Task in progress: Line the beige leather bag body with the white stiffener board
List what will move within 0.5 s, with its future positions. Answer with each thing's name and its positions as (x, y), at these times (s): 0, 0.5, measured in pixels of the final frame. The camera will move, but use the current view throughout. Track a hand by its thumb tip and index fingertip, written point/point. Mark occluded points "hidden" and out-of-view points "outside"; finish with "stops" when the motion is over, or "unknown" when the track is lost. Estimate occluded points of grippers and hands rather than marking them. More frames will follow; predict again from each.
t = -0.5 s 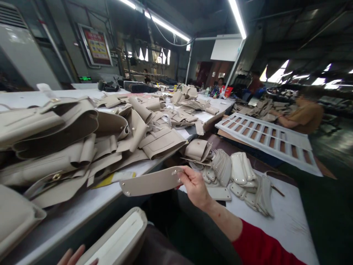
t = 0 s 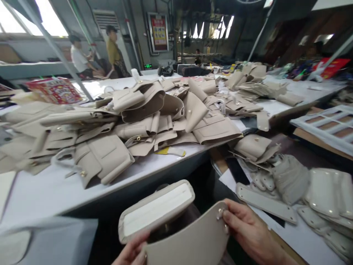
beige leather base panel with metal studs: (189, 241) (160, 212)
right hand: (220, 211)/(217, 217) (188, 183)/(192, 191)

